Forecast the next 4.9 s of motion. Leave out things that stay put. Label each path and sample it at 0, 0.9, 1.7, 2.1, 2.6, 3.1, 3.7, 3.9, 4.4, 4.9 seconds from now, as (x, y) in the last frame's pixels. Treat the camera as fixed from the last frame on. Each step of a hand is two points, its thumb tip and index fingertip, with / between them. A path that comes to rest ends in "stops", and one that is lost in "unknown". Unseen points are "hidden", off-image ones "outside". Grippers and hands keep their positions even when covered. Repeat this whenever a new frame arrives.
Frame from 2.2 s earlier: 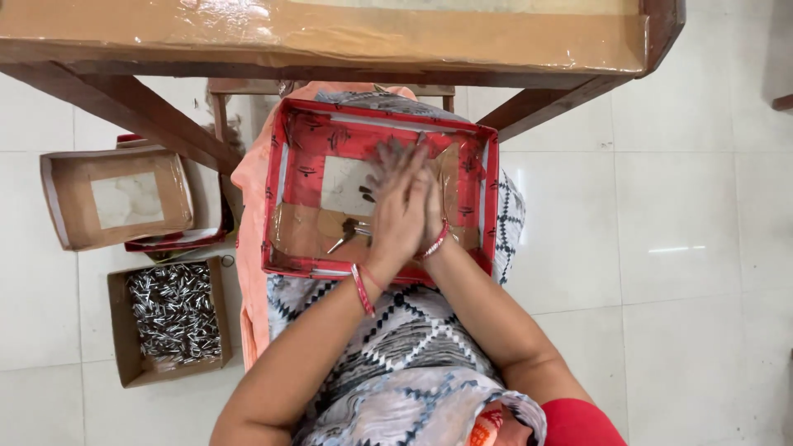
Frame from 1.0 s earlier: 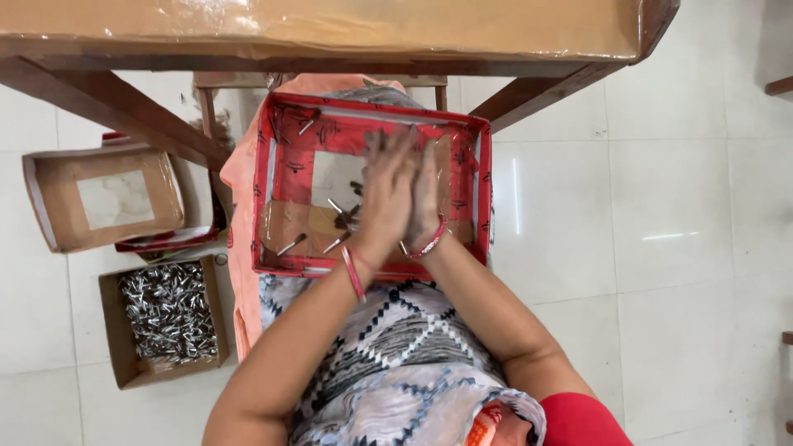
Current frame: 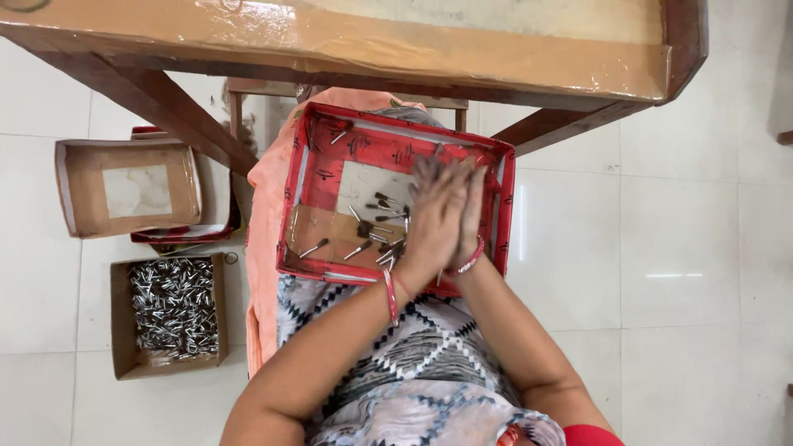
bunch of metal brush heads: (454, 208) (453, 199) (453, 192) (454, 207) (461, 211) (462, 211) (456, 199) (457, 200) (454, 205) (457, 210)
left hand: (450, 177)/(454, 154) (461, 186)/(463, 163) (458, 178)/(460, 151) (461, 181)/(461, 153) (474, 188)/(473, 158) (475, 188)/(474, 162) (466, 184)/(463, 156) (466, 187)/(464, 157) (466, 187)/(466, 160) (472, 192)/(470, 163)
right hand: (479, 171)/(433, 156) (492, 180)/(446, 157) (490, 171)/(449, 155) (493, 173)/(447, 150) (500, 177)/(444, 155) (500, 182)/(446, 158) (495, 175)/(453, 156) (498, 181)/(454, 156) (496, 185)/(458, 156) (498, 187)/(455, 165)

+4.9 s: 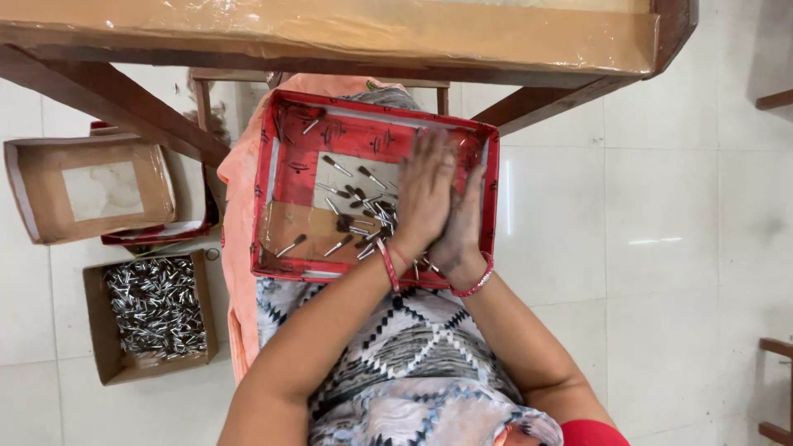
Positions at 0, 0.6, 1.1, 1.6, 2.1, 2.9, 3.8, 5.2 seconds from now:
red cardboard tray: (375, 190) (375, 190) (375, 190) (375, 190) (375, 190) (375, 190) (375, 190) (354, 209)
bunch of metal brush heads: (446, 201) (409, 210) (370, 242) stops
single metal brush head: hidden hidden (384, 205) (390, 208) (391, 208) (403, 224) (398, 229) hidden
left hand: (461, 179)/(457, 149) (351, 210)/(372, 178) (385, 224)/(383, 186) (381, 220)/(377, 209) (381, 220)/(376, 210) (395, 228)/(387, 192) (403, 233)/(403, 224) (312, 204)/(314, 187)
right hand: (488, 173)/(442, 151) (459, 169)/(446, 152) (394, 213)/(397, 197) (412, 200)/(397, 201) (409, 205)/(395, 202) (421, 221)/(406, 207) (459, 199)/(473, 169) (429, 252)/(428, 243)

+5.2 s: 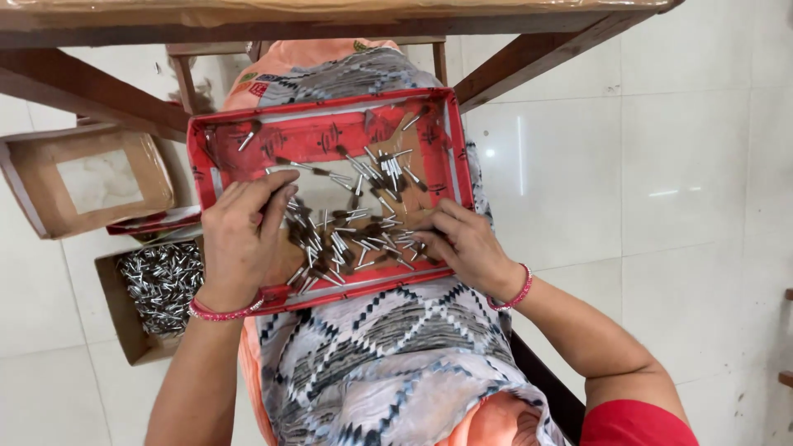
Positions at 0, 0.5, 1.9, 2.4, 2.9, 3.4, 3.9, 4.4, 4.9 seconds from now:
bunch of metal brush heads: hidden hidden outside outside outside outside (348, 117) (332, 150) (327, 149)
left hand: (288, 200)/(288, 182) (330, 270)/(325, 241) (312, 213)/(312, 185) (324, 218)/(326, 195) (331, 229)/(333, 207) (277, 212)/(278, 187) (353, 159)/(328, 37) (285, 112)/(308, 88) (270, 102)/(301, 81)
right hand: (420, 239)/(418, 230) (419, 226)/(436, 223) outside outside outside outside (324, 126)/(303, 85) (369, 108)/(326, 116) (353, 120)/(318, 112)

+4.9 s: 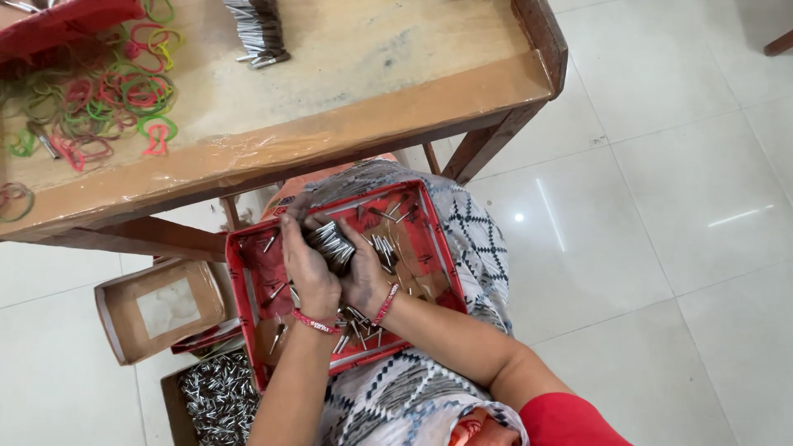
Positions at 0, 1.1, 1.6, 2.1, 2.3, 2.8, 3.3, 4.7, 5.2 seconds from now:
bunch of metal brush heads: (330, 244) (345, 260) (362, 261) (369, 250) (373, 251) (380, 250) (372, 253) (363, 256) (362, 261)
left hand: (281, 219)/(303, 198) (333, 220)/(331, 195) (339, 223)/(336, 197) (349, 216)/(340, 191) (353, 215)/(346, 190) (359, 214)/(352, 189) (361, 221)/(352, 198) (343, 220)/(337, 196) (345, 228)/(341, 204)
right hand: (347, 217)/(319, 216) (341, 216)/(318, 215) (351, 218)/(327, 219) (360, 212)/(333, 209) (363, 212)/(340, 208) (368, 206)/(344, 204) (365, 210)/(339, 202) (357, 219)/(335, 216) (356, 222)/(331, 222)

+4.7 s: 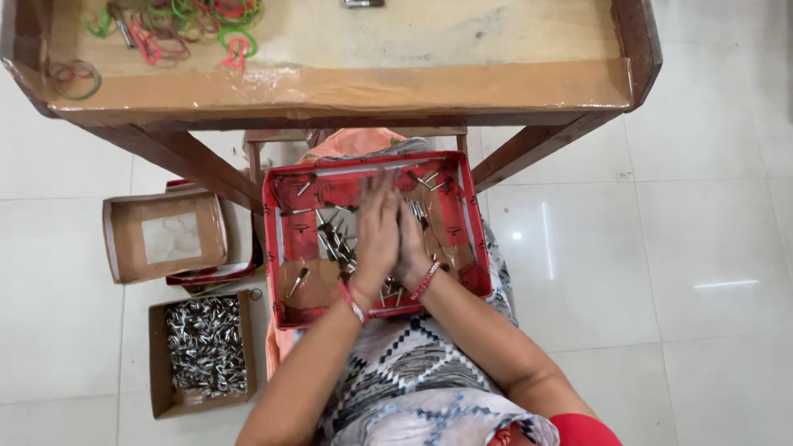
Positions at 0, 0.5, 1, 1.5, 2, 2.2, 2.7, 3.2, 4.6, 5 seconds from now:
bunch of metal brush heads: (396, 233) (394, 238) (393, 236) (399, 230) (396, 227) (393, 223) (384, 214) (387, 209) (378, 219) (374, 221)
left hand: (388, 192)/(385, 167) (390, 201)/(387, 176) (389, 194)/(386, 169) (389, 195)/(389, 172) (389, 188)/(388, 165) (394, 188)/(391, 163) (349, 197)/(350, 174) (368, 238)/(364, 232) (365, 216)/(361, 205) (330, 198)/(338, 174)

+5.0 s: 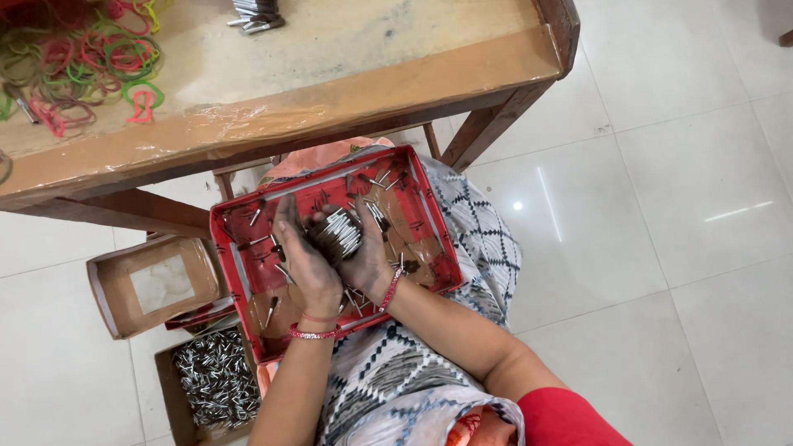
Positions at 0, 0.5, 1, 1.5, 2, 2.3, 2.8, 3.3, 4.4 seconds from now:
bunch of metal brush heads: (335, 234) (345, 252) (330, 247) (317, 244) (326, 244) (354, 247) (380, 244) (389, 244) (380, 240)
left hand: (282, 220)/(288, 194) (330, 215)/(325, 190) (331, 206)/(326, 182) (317, 210)/(313, 184) (324, 208)/(318, 183) (327, 199)/(319, 173) (355, 200)/(348, 172) (373, 208)/(368, 183) (379, 208)/(373, 184)
right hand: (355, 201)/(329, 208) (346, 212)/(319, 212) (335, 205)/(315, 195) (322, 208)/(302, 201) (333, 206)/(310, 207) (348, 209)/(321, 207) (377, 203)/(349, 197) (385, 206)/(359, 195) (386, 208)/(360, 192)

